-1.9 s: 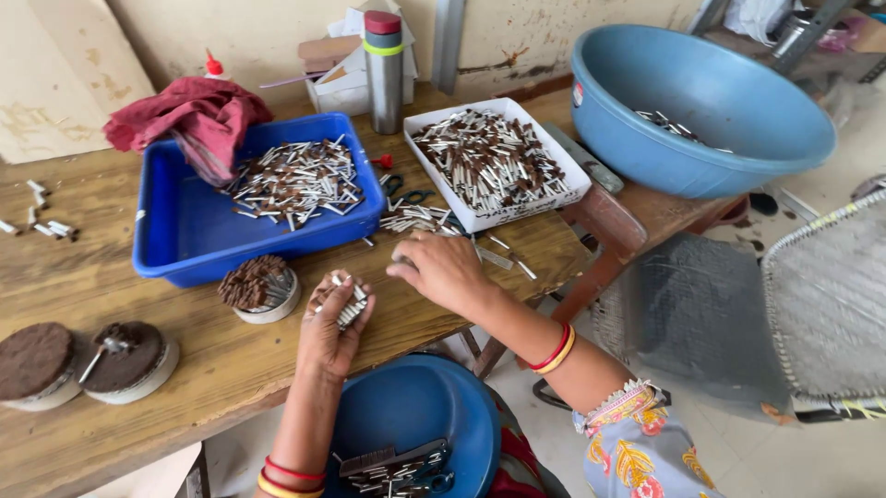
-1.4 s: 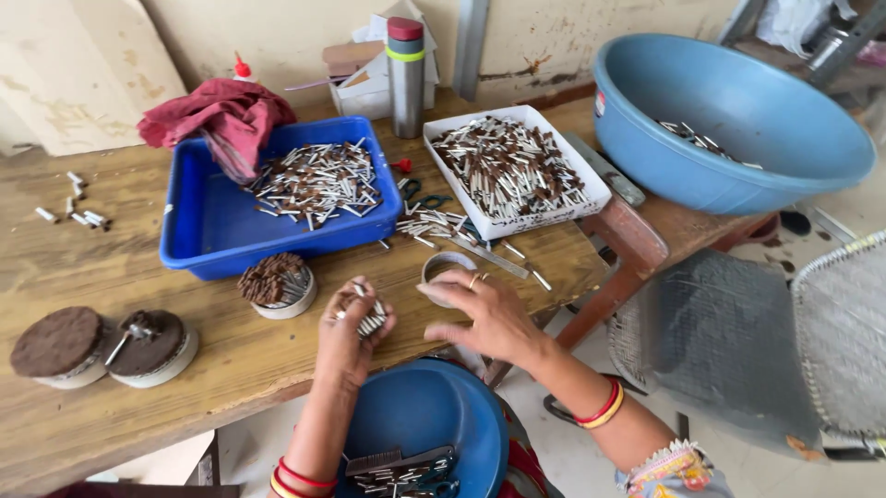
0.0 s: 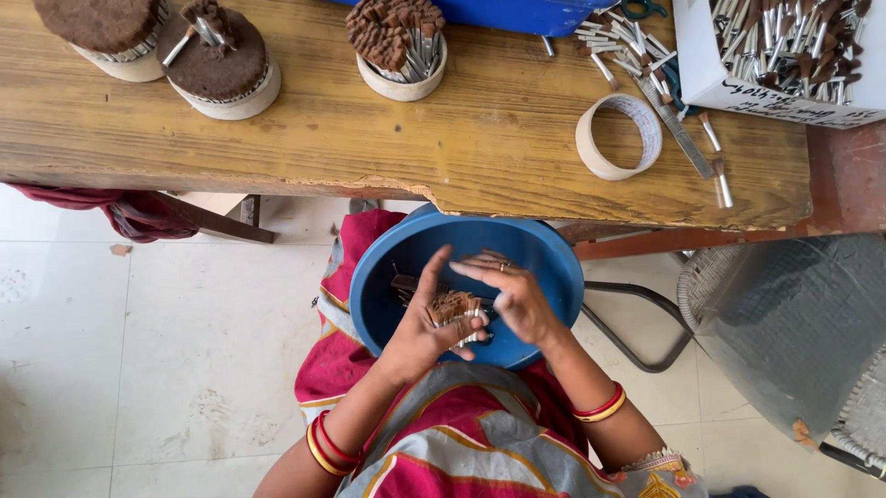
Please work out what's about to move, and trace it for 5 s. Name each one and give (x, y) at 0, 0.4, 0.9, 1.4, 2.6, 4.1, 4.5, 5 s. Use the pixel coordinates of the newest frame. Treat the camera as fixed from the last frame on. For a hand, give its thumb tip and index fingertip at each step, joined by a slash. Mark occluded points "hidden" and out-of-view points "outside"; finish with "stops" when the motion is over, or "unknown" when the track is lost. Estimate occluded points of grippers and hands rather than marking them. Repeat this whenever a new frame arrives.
bunch of small brown brush heads with silver ferrules: (457, 315) (453, 321) (444, 319) (456, 316) (449, 329) (439, 306) (442, 304) (435, 307)
left hand: (474, 322)/(458, 259) (467, 336)/(433, 248) (477, 328)/(432, 242) (477, 329)/(434, 245) (472, 333)/(429, 249) (467, 319)/(452, 256) (464, 309)/(458, 271) (461, 311)/(453, 264)
right hand: (504, 307)/(459, 267) (472, 314)/(452, 310) (476, 346)/(443, 327) (452, 295)/(451, 288) (456, 353)/(443, 317) (498, 268)/(491, 276) (472, 284)/(471, 292) (529, 239)/(527, 237)

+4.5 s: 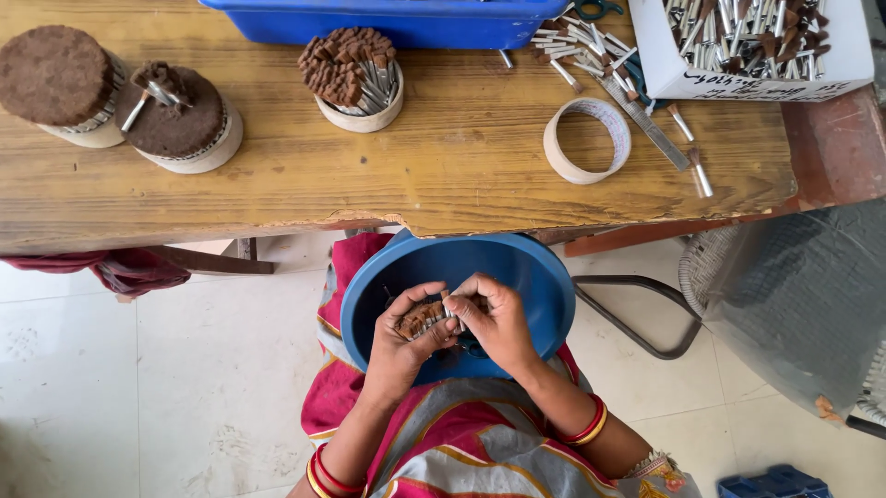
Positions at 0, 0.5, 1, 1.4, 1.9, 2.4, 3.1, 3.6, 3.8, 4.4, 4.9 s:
bunch of small brown brush heads with silver ferrules: (429, 320) (422, 324) (416, 324) (419, 322) (416, 318) (419, 320) (422, 320) (419, 315) (425, 317) (410, 321) (408, 322)
left hand: (451, 323)/(442, 284) (448, 326)/(436, 278) (445, 328)/(426, 269) (449, 327)/(432, 274) (439, 325)/(422, 265) (446, 327)/(429, 264) (449, 323)/(434, 272) (442, 321)/(424, 265) (453, 326)/(433, 266) (436, 325)/(431, 291) (421, 314)/(424, 285)
right hand: (457, 297)/(458, 304) (503, 248)/(501, 246) (492, 272)/(489, 297) (464, 280)/(461, 280) (486, 271)/(487, 289) (484, 272)/(481, 283) (465, 288)/(461, 288) (469, 288)/(471, 292) (452, 307)/(454, 309) (488, 291)/(485, 296) (492, 349)/(482, 328)

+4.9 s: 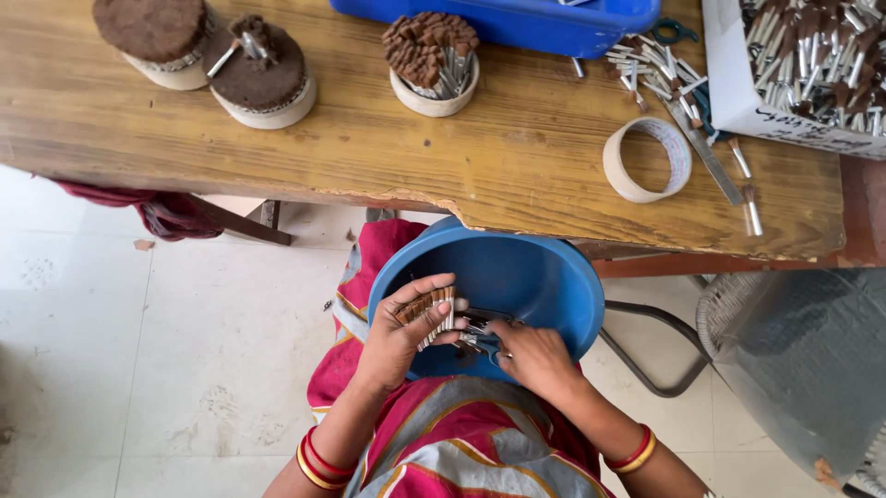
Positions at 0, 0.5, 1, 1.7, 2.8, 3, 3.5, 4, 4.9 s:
scissors with dark green handles: (483, 335) (513, 324) (508, 326) (484, 329) stops
left hand: (445, 304)/(450, 277) (458, 328)/(463, 269) (462, 336)/(470, 270) (470, 323)/(460, 261) (461, 311)/(468, 302) (460, 306)/(469, 303) (438, 283)/(450, 283) (432, 264)/(448, 258) (461, 328)/(442, 266)
right hand: (503, 351)/(495, 329) (542, 359)/(522, 310) (537, 355)/(513, 319) (507, 286)/(497, 292) (485, 284)/(473, 284) (474, 284)/(466, 280) (530, 14)/outside (439, 71)/(443, 66) (474, 292)/(465, 286)

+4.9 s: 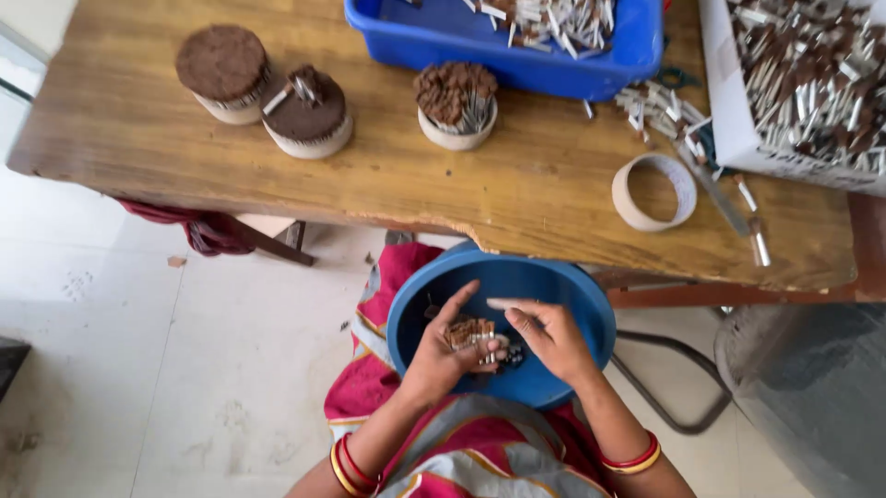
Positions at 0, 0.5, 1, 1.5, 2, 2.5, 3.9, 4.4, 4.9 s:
bunch of small brown brush heads with silver ferrules: (472, 339) (470, 334) (468, 337) (455, 334) (470, 330) (464, 331) (459, 329) stops
scissors with dark green handles: (509, 351) (509, 351) (509, 351) (509, 351) (509, 351) (509, 351) (496, 359) (527, 336) (527, 342)
left hand: (492, 347)/(472, 287) (494, 343)/(478, 284) (496, 351)/(484, 288) (486, 334)/(480, 297) (494, 340)/(482, 290) (485, 336)/(483, 302) (471, 320)/(475, 290) (470, 331)/(475, 283) (482, 345)/(486, 286)
right hand: (506, 312)/(496, 307) (527, 297)/(519, 303) (518, 304)/(512, 309) (513, 313)/(505, 317) (499, 326)/(498, 330) (498, 321)/(496, 321) (510, 365)/(500, 337) (564, 376)/(546, 332) (554, 370)/(534, 334)

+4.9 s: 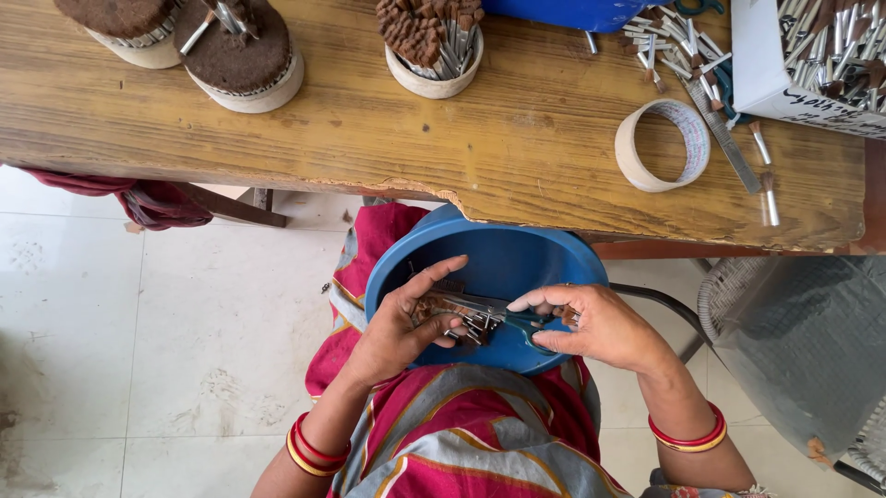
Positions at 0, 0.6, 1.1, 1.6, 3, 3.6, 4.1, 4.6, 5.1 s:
bunch of small brown brush heads with silver ferrules: (429, 310) (453, 309) (448, 313) (443, 308) (447, 311) (439, 306) (448, 306) (434, 298) (447, 303)
scissors with dark green handles: (507, 318) (487, 328) stops
left hand: (459, 324)/(464, 260) (473, 316)/(463, 256) (475, 320)/(467, 257) (452, 301)/(444, 273) (468, 315)/(451, 247) (467, 313)/(460, 256) (468, 313)/(455, 257) (447, 301)/(424, 233) (465, 319)/(445, 237)
right hand: (535, 347)/(515, 309) (482, 303)/(475, 299) (472, 304)/(464, 305) (498, 276)/(485, 285) (476, 298)/(466, 296) (478, 291)/(471, 292) (474, 298)/(472, 302) (473, 259)/(468, 253) (464, 287)/(457, 288)

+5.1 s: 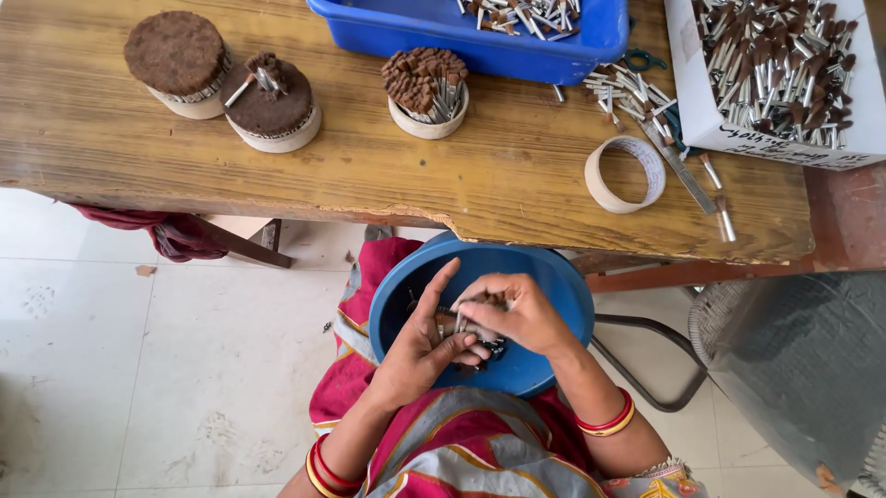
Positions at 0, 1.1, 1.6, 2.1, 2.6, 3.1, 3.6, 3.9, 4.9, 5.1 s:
round flat-topped bundle of brown brush heads in a tape ring: (180, 62) (180, 62) (187, 45) (299, 124) (363, 160) stops
bunch of brown-bristled brush heads: (425, 83) (425, 83) (425, 83) (425, 83) (450, 89) (471, 98) (492, 107) (502, 164) (474, 328) (471, 328)
cream tape ring holding brush heads: (429, 112) (429, 112) (429, 112) (429, 112) (444, 120) (467, 133) (490, 144) (493, 143) (504, 140) (504, 140)
left hand: (472, 338)/(452, 263) (471, 324)/(468, 276) (214, 78)/outside (322, 154)/(286, 60) (446, 13)/outside (512, 82)/(439, 20) (474, 128)/(437, 87) (509, 203)/(472, 93) (486, 316)/(493, 288) (467, 297)/(484, 278)
right hand: (470, 308)/(464, 310) outside (501, 316)/(492, 304) (511, 260)/(504, 235) (448, 114)/(455, 103) (463, 142)/(485, 103) (476, 124)/(491, 108) (488, 159)/(496, 156) (543, 222)/(546, 220) (502, 315)/(489, 297)

